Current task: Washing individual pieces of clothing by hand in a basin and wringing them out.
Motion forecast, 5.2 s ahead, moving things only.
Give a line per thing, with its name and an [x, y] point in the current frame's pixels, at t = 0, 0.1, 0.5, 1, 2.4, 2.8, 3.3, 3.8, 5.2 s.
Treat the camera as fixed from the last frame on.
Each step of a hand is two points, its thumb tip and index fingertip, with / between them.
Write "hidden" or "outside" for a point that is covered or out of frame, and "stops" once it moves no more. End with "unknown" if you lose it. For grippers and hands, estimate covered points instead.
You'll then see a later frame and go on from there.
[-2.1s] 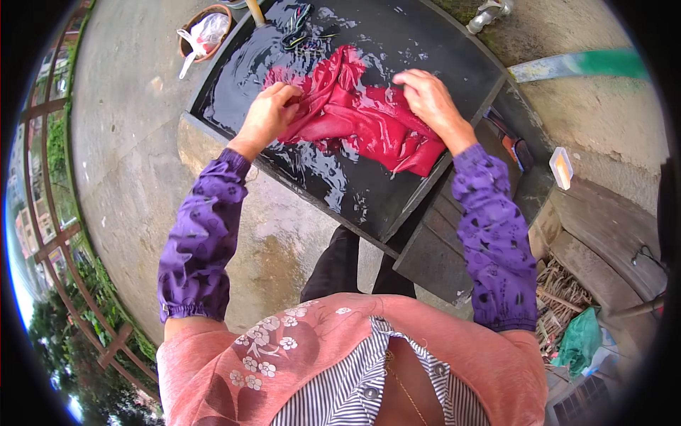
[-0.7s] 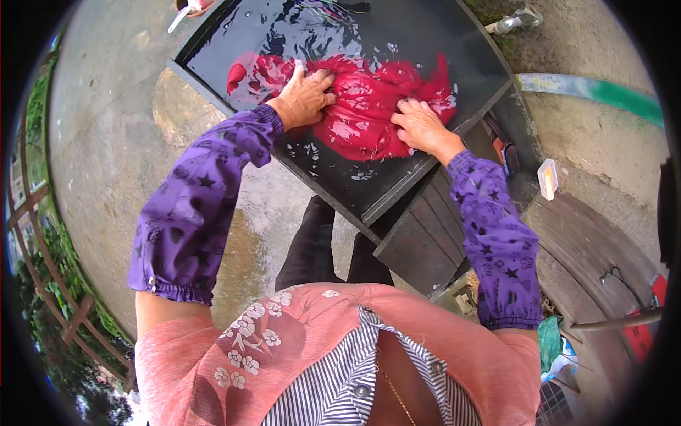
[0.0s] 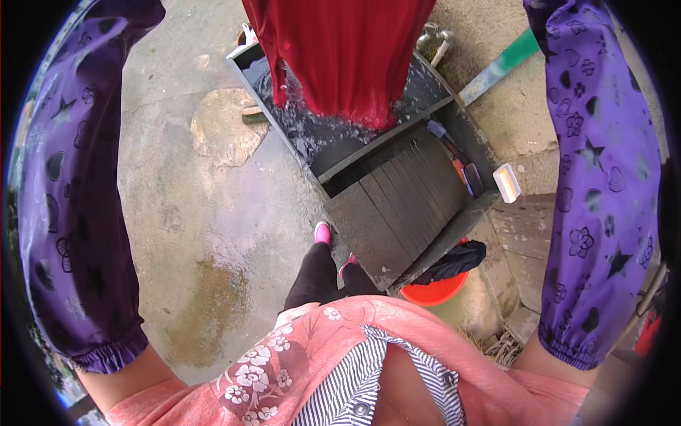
red garment: [340, 53] [339, 39] [341, 63] [351, 92] [408, 160] [397, 161] [435, 143] [447, 159] [433, 220]
left hand: outside outside [293, 44]/[296, 37] [323, 142]/[327, 131] [435, 164]/[441, 166] [455, 198]/[441, 185] [432, 214]/[428, 212] [427, 165]/[470, 180] [433, 237]/[419, 205]

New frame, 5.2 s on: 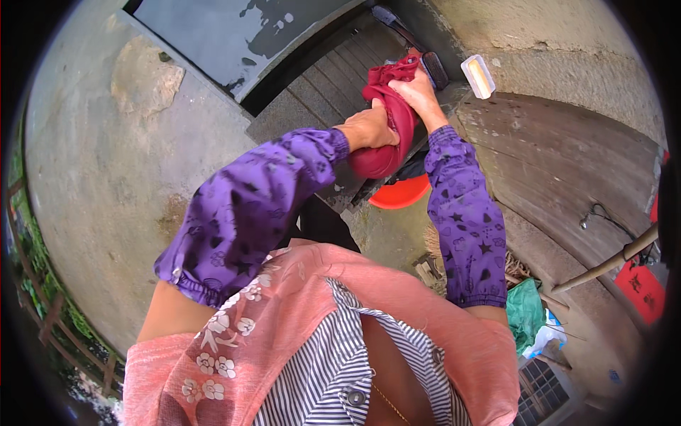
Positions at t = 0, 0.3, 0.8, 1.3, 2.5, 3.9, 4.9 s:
red garment: [389, 119] [390, 132] [395, 122] [397, 124] [409, 115] [403, 74] [401, 122]
left hand: [391, 140]/[368, 102] [399, 127]/[379, 100] [388, 107]/[389, 107] [387, 120]/[394, 117] [385, 135]/[399, 149] [331, 39]/[332, 40] [397, 133]/[417, 104]
right hand: [392, 81]/[397, 70] [392, 89]/[401, 74] [439, 91]/[404, 80] [452, 71]/[440, 65] [444, 66]/[448, 61] [459, 88]/[475, 85] [387, 88]/[374, 88]

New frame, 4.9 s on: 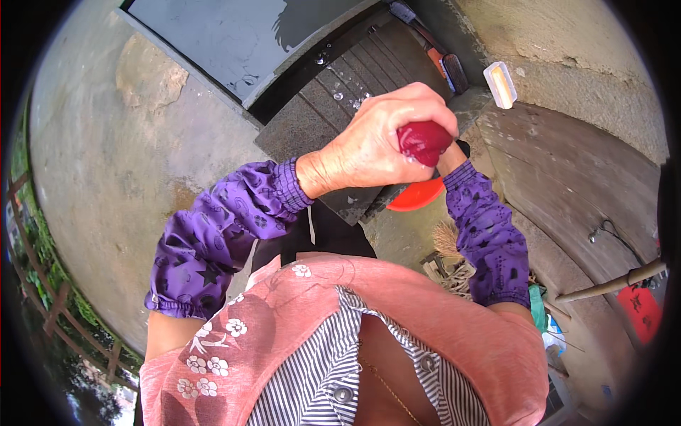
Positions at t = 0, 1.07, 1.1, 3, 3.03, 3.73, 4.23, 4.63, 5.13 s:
red garment: [424, 143] [378, 143] [377, 144] [451, 178] stops
left hand: [420, 158]/[445, 129] [402, 192]/[404, 189] [401, 192]/[404, 189] [169, 35]/[170, 28] [186, 22]/[186, 15] outside unknown
right hand: [408, 97]/[393, 96] [367, 110]/[373, 110] [365, 109]/[371, 109] [445, 184]/[447, 181] [456, 193]/[458, 190] outside [314, 6]/outside [315, 4]/[324, 6] outside

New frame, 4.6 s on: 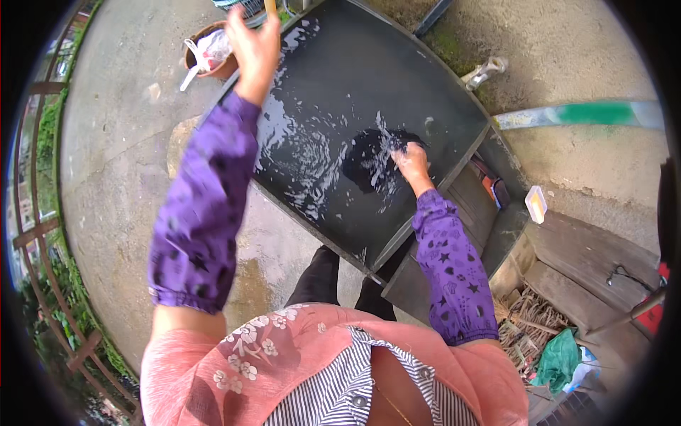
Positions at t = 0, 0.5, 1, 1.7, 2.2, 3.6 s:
small black garment with colored stripes: [378, 160] [370, 183] [351, 157] [369, 177] [421, 207] [512, 314]
left hand: [276, 14]/[243, 7] [376, 138]/[385, 140] [364, 149]/[350, 144] [371, 153]/[373, 150] [389, 153]/[384, 149] [479, 271]/[471, 262]
right hand: [399, 153]/[404, 153] [378, 140]/[379, 147] [392, 138]/[400, 129] [378, 135]/[390, 132] [430, 155]/[426, 153] [510, 243]/[495, 225]

